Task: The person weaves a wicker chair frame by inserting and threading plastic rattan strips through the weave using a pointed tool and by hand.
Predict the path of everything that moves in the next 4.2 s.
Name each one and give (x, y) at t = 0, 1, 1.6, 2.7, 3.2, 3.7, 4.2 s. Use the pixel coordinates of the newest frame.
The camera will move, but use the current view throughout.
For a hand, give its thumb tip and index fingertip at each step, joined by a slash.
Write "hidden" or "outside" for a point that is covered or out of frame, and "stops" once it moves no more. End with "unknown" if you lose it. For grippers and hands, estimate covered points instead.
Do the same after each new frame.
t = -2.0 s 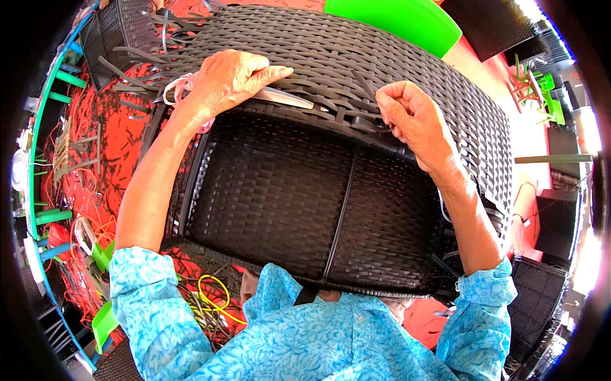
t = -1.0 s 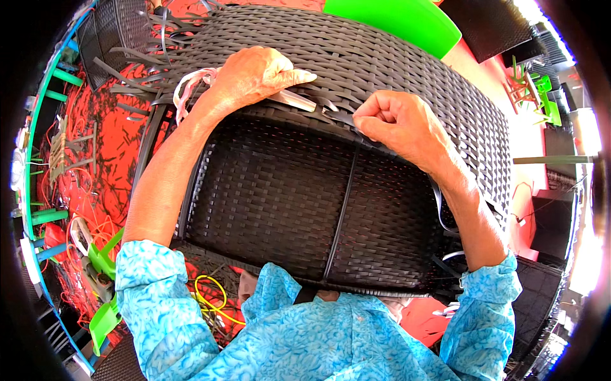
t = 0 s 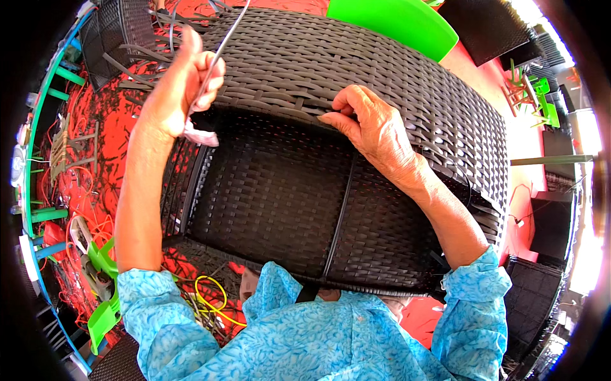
pointed metal weaving tool with pink loop: (210, 71) (302, 84) (290, 87) (300, 112) (272, 92) (280, 96) (281, 99)
dark plastic rattan strip: (325, 111) (323, 113) (320, 115) (321, 113) (314, 111) (314, 110) (313, 101)
left hand: (193, 29)/(215, 73) (298, 99)/(292, 90) (293, 103)/(286, 105) (294, 120)/(289, 112) (298, 102)/(299, 105) (303, 108)/(296, 107) (307, 105)/(304, 105)
right hand: (327, 116)/(345, 107) (346, 115)/(345, 108) (342, 114)/(344, 108) (337, 113)/(338, 105) (333, 111)/(344, 95) (330, 109)/(339, 96) (343, 108)/(350, 99)

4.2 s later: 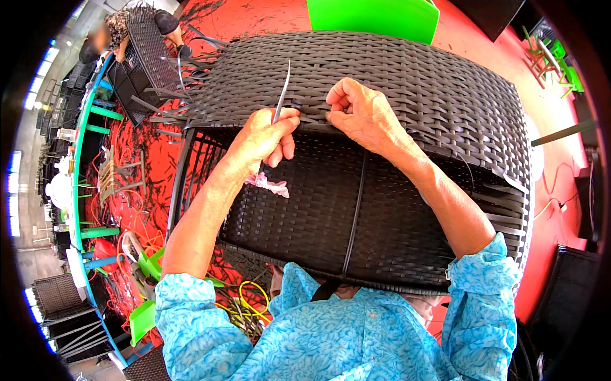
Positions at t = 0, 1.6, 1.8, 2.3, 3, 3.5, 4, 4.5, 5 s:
pointed metal weaving tool with pink loop: (277, 114) (284, 108) (271, 106) (278, 99) (242, 90) (154, 118) (238, 101) (233, 106) (201, 126)
dark plastic rattan strip: (304, 110) (308, 118) (307, 118) (310, 116) (289, 110) (252, 104) (270, 102) (271, 109) (243, 108)
left hand: (297, 115)/(301, 115) (298, 110)/(290, 126) (295, 108)/(293, 120) (295, 108)/(292, 117) (256, 90)/(252, 101) (148, 100)/(154, 104) (264, 88)/(268, 91) (254, 88)/(265, 96) (197, 92)/(214, 92)
right hand: (330, 111)/(336, 101) (325, 118)/(336, 113) (324, 118)/(336, 113) (323, 119)/(330, 113) (331, 118)/(334, 104) (456, 130)/(448, 111) (432, 138)/(433, 121) (426, 114)/(425, 91) (410, 126)/(408, 88)

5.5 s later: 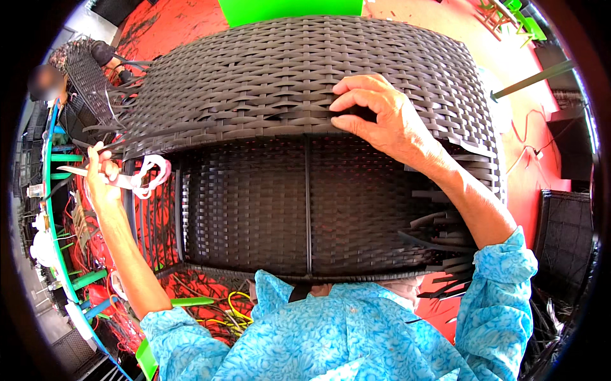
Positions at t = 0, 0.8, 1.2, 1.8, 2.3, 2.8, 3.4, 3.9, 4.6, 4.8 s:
pointed metal weaving tool with pink loop: (107, 178) (259, 181) (355, 82) (324, 122) (314, 149) (333, 154) (339, 161) (342, 160) (357, 162) (398, 159)
left hand: (87, 149)/(99, 141) (293, 197)/(314, 136) (281, 115)/(288, 102) (288, 120)/(290, 112) (283, 128)/(293, 112) (284, 128)/(285, 116) (250, 147)/(241, 117) (284, 149)/(280, 110) (302, 146)/(315, 97) (302, 125)/(308, 90)
right hand: (340, 117)/(342, 104) (295, 242)/(285, 202) (354, 98)/(359, 90) (339, 122)/(335, 109) (330, 141)/(331, 138) (348, 143)/(342, 126) (354, 146)/(339, 115) (354, 145)/(335, 110) (382, 141)/(372, 112) (412, 142)/(398, 107)

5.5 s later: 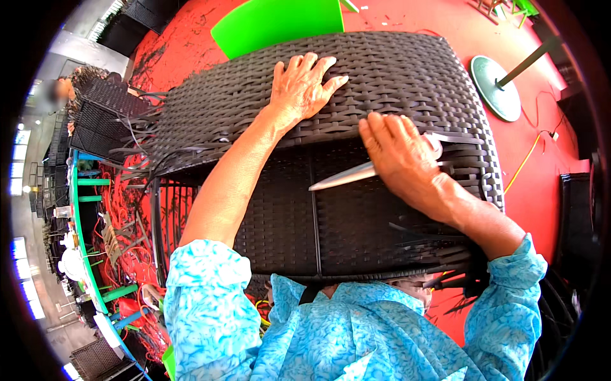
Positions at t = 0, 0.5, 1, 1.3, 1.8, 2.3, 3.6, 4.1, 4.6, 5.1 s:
pointed metal weaving tool with pink loop: (365, 171) (368, 187) (366, 184) (374, 179) (382, 147) (401, 139) (246, 238) (268, 246) (223, 225) (319, 261)
dark plastic rattan strip: (174, 152) (174, 152) (174, 152) (174, 152) (174, 152) (174, 152) (227, 187) (236, 191) (220, 195) (195, 221)
dark wicker chair frame: (323, 150) (320, 150) (315, 153) (309, 154) (301, 160) (312, 162) (293, 165) stops
left hand: (343, 79)/(330, 56) (343, 84)/(331, 52) (307, 76)/(290, 55) (239, 100)/(227, 79) (175, 209)/(173, 205) (184, 238)/(151, 223) (225, 244)/(223, 236) (226, 148)/(222, 143) (183, 251)/(187, 233) (148, 229)/(172, 223)
right hand: (380, 151)/(369, 120) (379, 163)/(368, 130) (381, 160)/(366, 126) (384, 156)/(364, 125) (392, 127)/(369, 98) (411, 128)/(388, 99) (253, 225)/(219, 216) (273, 239)/(260, 231) (224, 233)/(208, 218) (310, 275)/(305, 260)

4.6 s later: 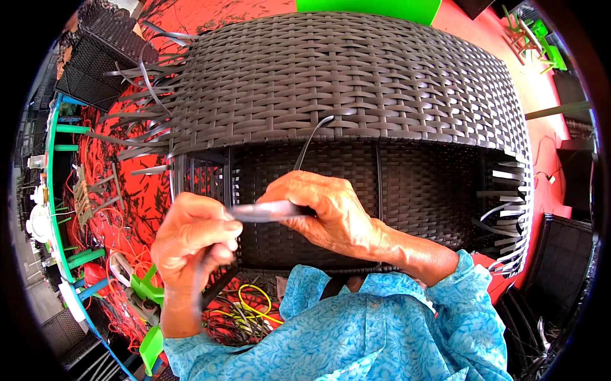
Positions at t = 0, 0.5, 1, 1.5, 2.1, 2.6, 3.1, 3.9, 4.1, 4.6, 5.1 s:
pointed metal weaving tool with pink loop: (282, 210) (356, 258) (365, 223) (179, 211) (143, 226) (225, 144) (230, 130) (243, 125) (243, 129) (241, 128) (238, 128)
dark plastic rattan strip: (298, 167) (234, 194) (227, 170) (236, 144) (347, 53) (398, 78) (392, 78) stops
left hand: (229, 249)/(233, 218) (155, 203)/(196, 197) (165, 197)/(210, 170) (162, 205)/(182, 195) (148, 231)/(143, 199) (214, 157)/(224, 128) (230, 135)/(239, 115) (257, 114)/(243, 120) (247, 117)/(236, 124) (250, 118)/(233, 123) (246, 120)/(229, 124)
right hand: (277, 220)/(261, 197) (347, 273)/(336, 254) (374, 241)/(358, 209) (274, 166)/(265, 135) outside/(341, 1) (443, 57)/(431, 52) (440, 58)/(426, 52) (440, 59)/(423, 52) (440, 59)/(423, 52) (437, 57)/(418, 51) (434, 57)/(417, 52)

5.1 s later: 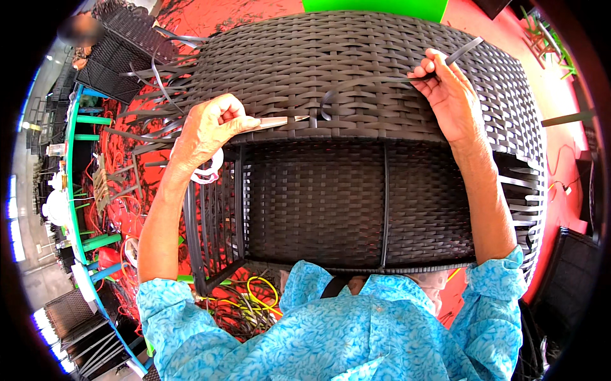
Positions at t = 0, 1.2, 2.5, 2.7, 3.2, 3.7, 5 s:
dark plastic rattan strip: (401, 80) (427, 50) (449, 140) (362, 109) (393, 176) (392, 190) (245, 106)
left hand: (254, 118)/(239, 121) (263, 123)/(256, 107) (327, 188)/(314, 183) (333, 163)/(318, 104) (338, 173)/(352, 121) (322, 146)/(322, 118) (219, 100)/(221, 101)

